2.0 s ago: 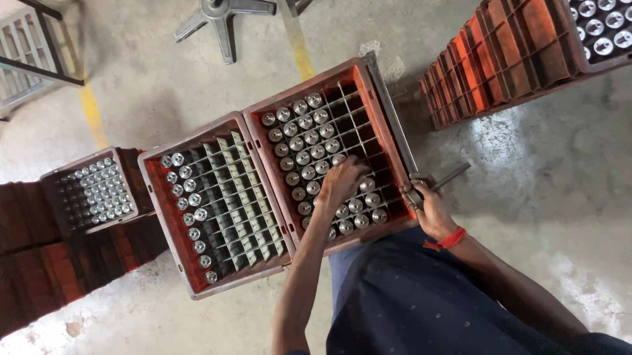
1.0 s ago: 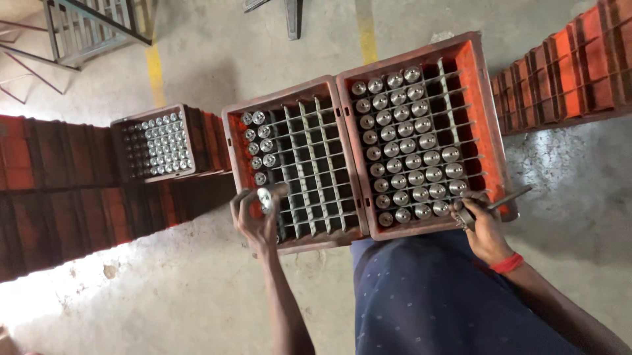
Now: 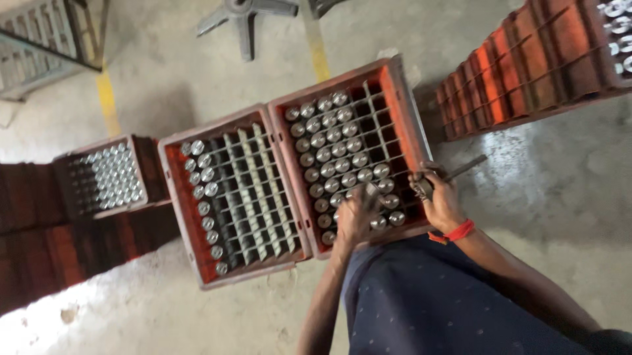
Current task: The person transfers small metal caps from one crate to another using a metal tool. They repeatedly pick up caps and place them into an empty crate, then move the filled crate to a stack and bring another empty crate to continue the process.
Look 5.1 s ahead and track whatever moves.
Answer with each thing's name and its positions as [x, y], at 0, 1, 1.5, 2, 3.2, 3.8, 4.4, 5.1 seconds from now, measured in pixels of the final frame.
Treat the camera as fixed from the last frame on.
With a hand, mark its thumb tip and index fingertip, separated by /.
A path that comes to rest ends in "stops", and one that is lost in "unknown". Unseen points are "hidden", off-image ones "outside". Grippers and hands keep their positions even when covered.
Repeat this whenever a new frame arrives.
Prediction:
metal gauge tool with long rod: [431, 183] [413, 222] [371, 213] [393, 208] [409, 227] [361, 215] [418, 183] [435, 216]
shiny metal cap: [368, 193] [370, 158] stops
shiny metal cap: [211, 188] [204, 197] [321, 229] [383, 229] [366, 141] stops
shiny metal cap: [207, 175] [207, 175] [207, 175] [207, 175] [199, 181] [320, 232] [359, 187] [358, 124]
left hand: [382, 207]/[371, 184] [220, 199]/[208, 194] [338, 229]/[328, 219] [392, 242]/[382, 224] [218, 177]/[198, 171] [333, 232]/[328, 221] [371, 194]/[355, 182] [239, 163]/[229, 158]
right hand: [423, 172]/[421, 166] [407, 215]/[406, 211] [359, 205]/[356, 202] [379, 204]/[376, 203] [405, 217]/[402, 212] [350, 205]/[348, 205] [414, 172]/[414, 168] [431, 206]/[427, 201]

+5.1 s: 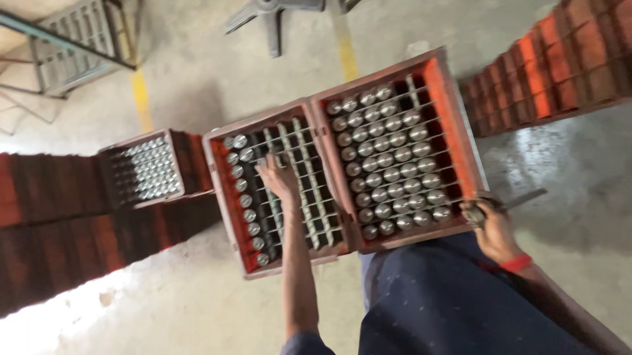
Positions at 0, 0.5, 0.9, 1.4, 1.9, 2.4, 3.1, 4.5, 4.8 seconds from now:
metal gauge tool with long rod: [484, 211] [468, 226] [414, 203] [435, 202] [455, 192] [502, 178] [480, 218] [436, 215] [409, 196]
shiny metal cap: [246, 155] [237, 164] [365, 209] [414, 221] [442, 208] [399, 102] stops
shiny metal cap: [240, 141] [240, 141] [240, 141] [240, 141] [240, 141] [240, 141] [242, 141] [267, 179] [383, 217]
left hand: [285, 156]/[276, 151] [248, 167]/[227, 162] [376, 213]/[371, 205] [421, 229]/[416, 217] [451, 224]/[441, 219] [400, 113]/[399, 96] [250, 145]/[233, 133] [269, 169]/[258, 165] [392, 219]/[387, 213]
right hand: [479, 202]/[475, 196] [463, 214]/[461, 210] [406, 195]/[402, 192] [423, 192]/[422, 188] [440, 183]/[436, 180] [495, 169]/[496, 162] [476, 206]/[472, 199] [432, 204]/[425, 198] [397, 189]/[394, 186]

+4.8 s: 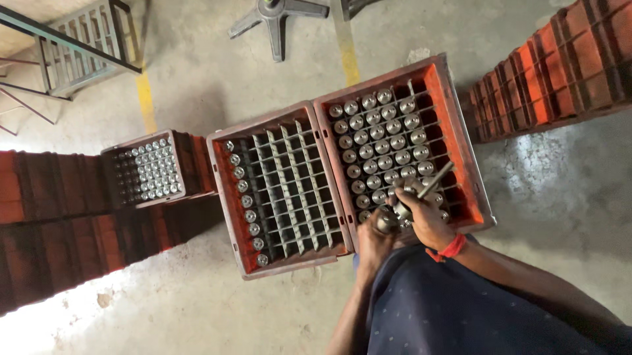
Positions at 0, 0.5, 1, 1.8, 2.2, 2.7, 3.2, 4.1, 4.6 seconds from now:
metal gauge tool with long rod: [412, 202] [451, 187] [476, 203] [428, 218] [410, 224] [426, 210] [489, 190] [430, 218] [411, 215]
shiny metal cap: [386, 222] [412, 205] [402, 88] stops
shiny metal cap: [263, 259] [263, 259] [263, 259] [260, 263] [293, 240] [414, 223] [453, 218] [458, 209] [458, 209]
shiny metal cap: [259, 244] [259, 244] [259, 244] [259, 244] [259, 244] [259, 244] [259, 244] [246, 264] [398, 236]
left hand: [395, 225]/[390, 219] [419, 210]/[406, 194] [381, 120]/[371, 105] [269, 261]/[255, 264] [317, 237]/[310, 239] [414, 225]/[404, 213] [436, 238]/[446, 222] [260, 262]/[242, 258] [409, 241]/[398, 229]
right hand: [400, 195]/[398, 191] [446, 196]/[439, 179] [473, 192]/[470, 188] [423, 205]/[417, 215] [402, 212]/[397, 211] [412, 197]/[410, 195] [485, 178]/[482, 173] [421, 203]/[416, 210] [399, 204]/[395, 201]

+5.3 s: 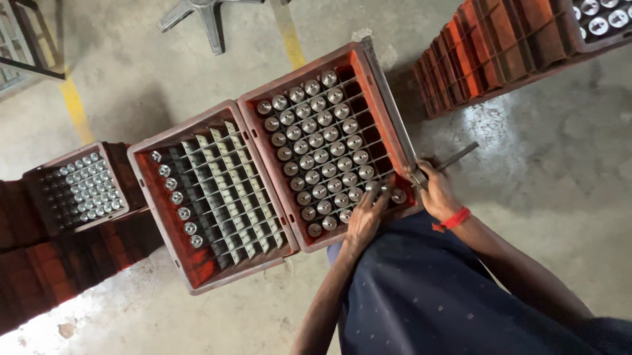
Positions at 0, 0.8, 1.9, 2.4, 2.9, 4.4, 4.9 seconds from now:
metal gauge tool with long rod: [425, 174] [373, 202] [424, 167] [430, 184] [388, 194] [421, 178] [412, 186]
shiny metal cap: [196, 241] [189, 253] [374, 176] [382, 161] stops
shiny metal cap: [190, 228] [190, 228] [190, 228] [190, 228] [181, 237] [372, 153] [375, 145]
left hand: [382, 207]/[387, 186] [206, 251]/[189, 251] [376, 193]/[372, 169] [274, 214]/[272, 205] [200, 235]/[185, 235] [362, 178]/[370, 156] [206, 209]/[181, 209]
right hand: [422, 163]/[419, 158] [367, 188]/[363, 196] [427, 152]/[414, 154] [434, 168]/[421, 172] [388, 179]/[382, 179] [427, 164]/[413, 167] [419, 169]/[407, 174]

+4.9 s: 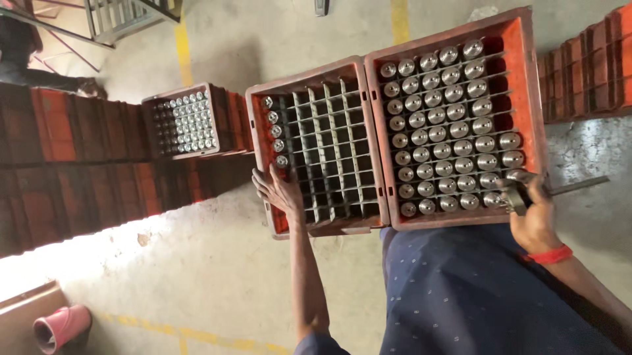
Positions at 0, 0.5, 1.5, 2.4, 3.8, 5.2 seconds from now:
metal gauge tool with long rod: [524, 195] [487, 197] [572, 171] [504, 193] [555, 161] [478, 196]
shiny metal cap: [281, 161] [290, 191] [486, 129] [509, 116] stops
shiny metal cap: [278, 145] [278, 145] [278, 145] [278, 145] [467, 145] [506, 96]
shiny metal cap: [275, 131] [275, 131] [275, 131] [275, 131] [275, 131] [317, 177]
left hand: [294, 168]/[273, 162] [311, 188]/[299, 182] [481, 144]/[475, 119] [290, 142]/[273, 136] [474, 157]/[460, 133] [336, 173]/[329, 170]
right hand: [540, 178]/[522, 180] [489, 181]/[481, 180] [585, 152]/[564, 155] [509, 177]/[500, 180] [541, 161]/[535, 149] [478, 183]/[467, 180]

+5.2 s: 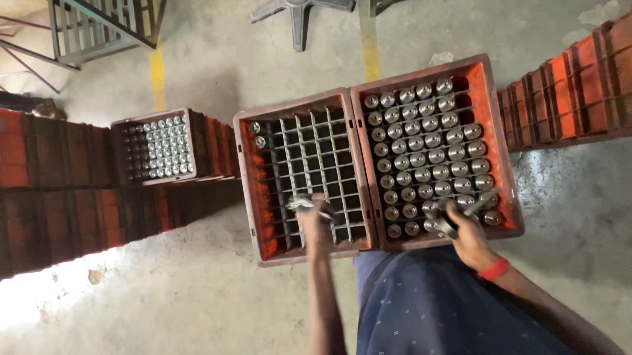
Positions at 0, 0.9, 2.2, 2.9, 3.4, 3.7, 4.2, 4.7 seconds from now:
metal gauge tool with long rod: [451, 221] [516, 192] [482, 234] [447, 217] [519, 202] [505, 210] [494, 227] [480, 235]
shiny metal cap: [303, 204] [440, 148] [469, 115] stops
shiny metal cap: [261, 142] [261, 142] [256, 178] [434, 233] [442, 112] [461, 101] stops
shiny metal cap: [256, 128] [256, 128] [256, 128] [256, 128] [256, 128] [256, 128] [254, 130] [250, 145]
left hand: [321, 201]/[314, 197] [440, 163]/[425, 142] [263, 180]/[246, 176] [440, 245]/[429, 220] [440, 122]/[433, 98] [403, 123]/[393, 105] [267, 137]/[243, 130] [258, 154]/[240, 148]
right hand: [451, 208]/[441, 206] [528, 177]/[507, 175] [479, 217]/[470, 218] [438, 206]/[425, 209] [528, 188]/[510, 185] [517, 195]/[500, 194] [507, 210]/[492, 209] [487, 219]/[476, 217]

